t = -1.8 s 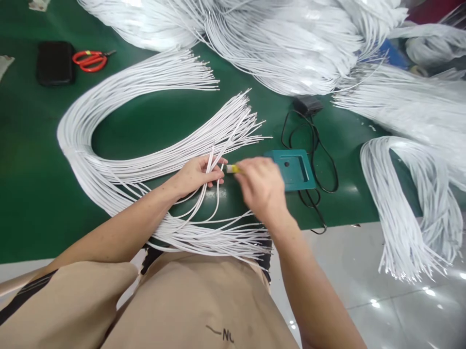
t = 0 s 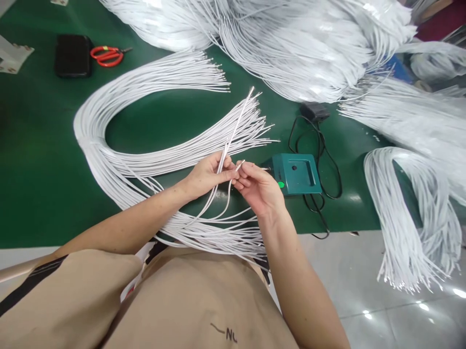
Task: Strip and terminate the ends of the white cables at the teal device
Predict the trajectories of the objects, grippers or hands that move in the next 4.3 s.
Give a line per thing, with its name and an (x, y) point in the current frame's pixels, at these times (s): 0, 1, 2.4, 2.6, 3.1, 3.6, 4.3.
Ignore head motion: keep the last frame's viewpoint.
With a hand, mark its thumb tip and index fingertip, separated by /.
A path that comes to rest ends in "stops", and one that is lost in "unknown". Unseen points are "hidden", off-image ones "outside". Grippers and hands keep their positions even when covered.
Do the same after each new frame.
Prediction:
left hand: (240, 174)/(225, 169) (241, 174)/(245, 161) (238, 175)/(242, 164) (237, 173)/(239, 163) (236, 176)/(236, 162) (236, 178)/(236, 165) (238, 175)/(238, 168)
right hand: (242, 164)/(248, 175) (242, 167)/(241, 169) (244, 169)/(240, 176) (249, 169)/(246, 168) (260, 170)/(254, 172) (273, 162)/(275, 148) (216, 211)/(220, 219)

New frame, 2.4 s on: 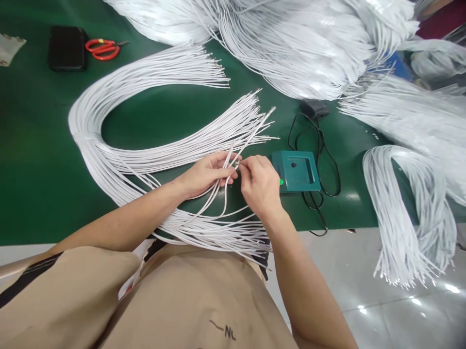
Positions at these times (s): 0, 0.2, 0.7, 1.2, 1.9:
right hand: (243, 165)/(239, 172) (248, 166)/(245, 164) (259, 166)/(254, 168) (272, 158)/(274, 144) (215, 208)/(219, 215)

